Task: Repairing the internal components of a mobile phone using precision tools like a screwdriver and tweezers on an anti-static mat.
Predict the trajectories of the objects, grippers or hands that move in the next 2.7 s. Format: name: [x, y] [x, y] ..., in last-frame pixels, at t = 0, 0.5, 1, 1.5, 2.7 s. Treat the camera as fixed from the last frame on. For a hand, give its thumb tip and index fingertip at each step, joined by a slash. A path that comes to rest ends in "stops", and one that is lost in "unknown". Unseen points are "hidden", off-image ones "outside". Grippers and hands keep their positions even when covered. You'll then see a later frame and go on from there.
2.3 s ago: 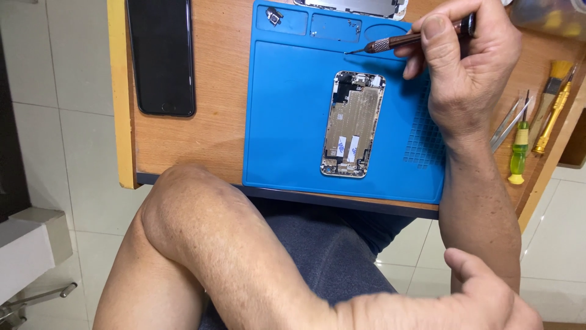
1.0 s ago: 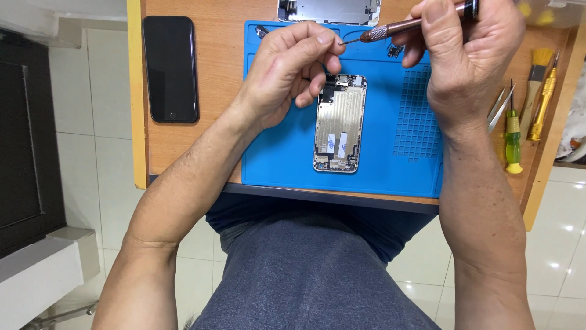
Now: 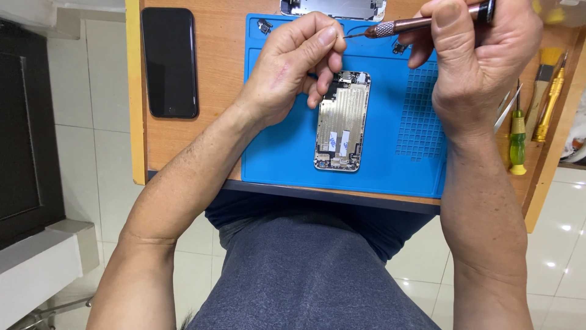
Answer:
left hand: [335, 32]/[341, 48] [337, 35]/[342, 51] [337, 36]/[342, 50] [338, 35]/[343, 51] [333, 93]/[335, 76]
right hand: outside/[431, 17] [442, 4]/[426, 19] [435, 7]/[421, 25] [435, 8]/[423, 21] unknown

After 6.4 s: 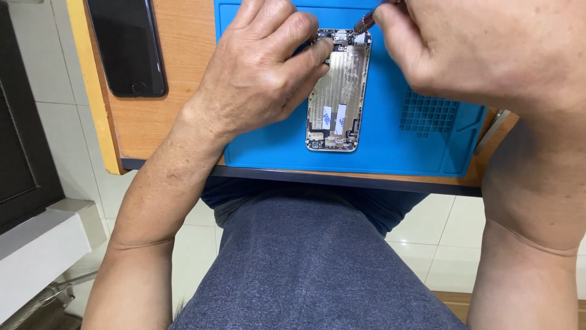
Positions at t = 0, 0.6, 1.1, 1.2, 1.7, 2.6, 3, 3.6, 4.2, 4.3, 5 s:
left hand: [330, 53]/[322, 43] [296, 15]/[288, 6] outside/[264, 2] outside outside outside [324, 41]/[322, 36] [327, 50]/[323, 42] outside outside outside

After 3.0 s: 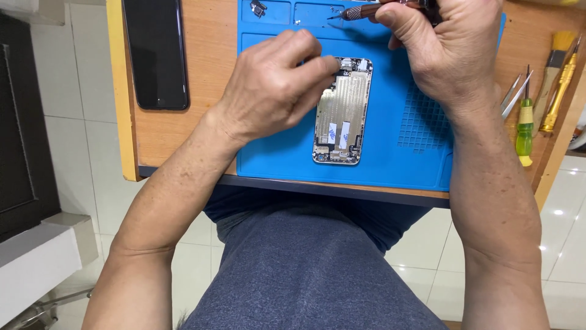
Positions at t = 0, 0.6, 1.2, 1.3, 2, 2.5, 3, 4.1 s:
brown metal precision screwdriver: [383, 7] [384, 9] [379, 14] [381, 10] outside outside [400, 4] [397, 8]
left hand: [331, 67]/[329, 63] [333, 74]/[330, 68] [293, 15]/[299, 30] [294, 14]/[299, 26] [312, 14]/[327, 25] [317, 17]/[327, 29] stops
right hand: outside/[392, 21] outside/[384, 3] [375, 4]/[382, 1] [377, 1]/outside outside outside outside [405, 4]/outside

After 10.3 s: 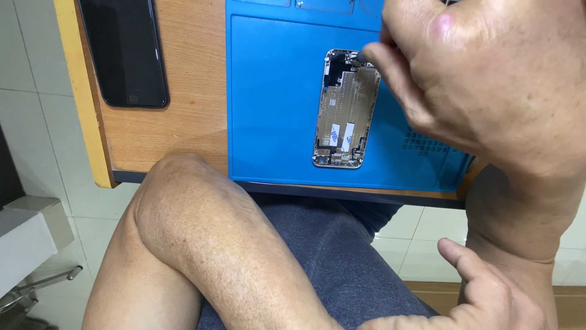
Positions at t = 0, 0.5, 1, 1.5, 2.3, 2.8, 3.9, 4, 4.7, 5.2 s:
brown metal precision screwdriver: [364, 57] [366, 56] hidden hidden [525, 145] [509, 142] [493, 137] [494, 133] [485, 138] [483, 135]
right hand: [376, 34]/[418, 32] [374, 35]/[412, 26] [371, 40]/[417, 28] [537, 158]/[547, 118] [511, 164]/[515, 143] [518, 157]/[524, 143] [489, 151]/[501, 143] [487, 150]/[500, 141] [478, 150]/[493, 142] [477, 151]/[490, 141]

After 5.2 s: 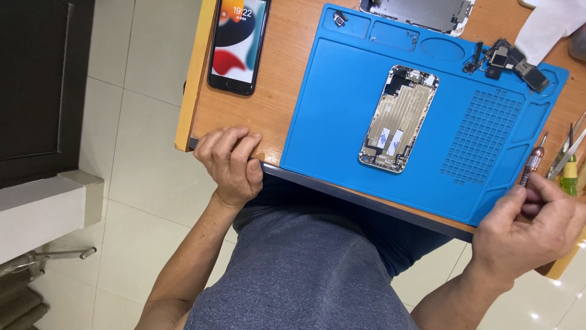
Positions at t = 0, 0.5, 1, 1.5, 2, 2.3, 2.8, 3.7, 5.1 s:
brown metal precision screwdriver: [529, 171] [537, 171] [543, 172] stops
left hand: [253, 163]/[257, 135] [258, 227]/[276, 219] [288, 219]/[298, 221] [374, 168]/[372, 136] [374, 148]/[375, 127] [384, 125]/[384, 94] [380, 80]/[375, 84] [404, 100]/[411, 60] [337, 130]/[333, 117]
right hand: [522, 187]/[536, 177] [531, 190]/[543, 175] [537, 191]/[549, 178] [406, 174]/[442, 147] [392, 161]/[422, 131] [393, 162]/[425, 131] [394, 161]/[425, 131] [393, 163]/[424, 131] [395, 163]/[418, 134]

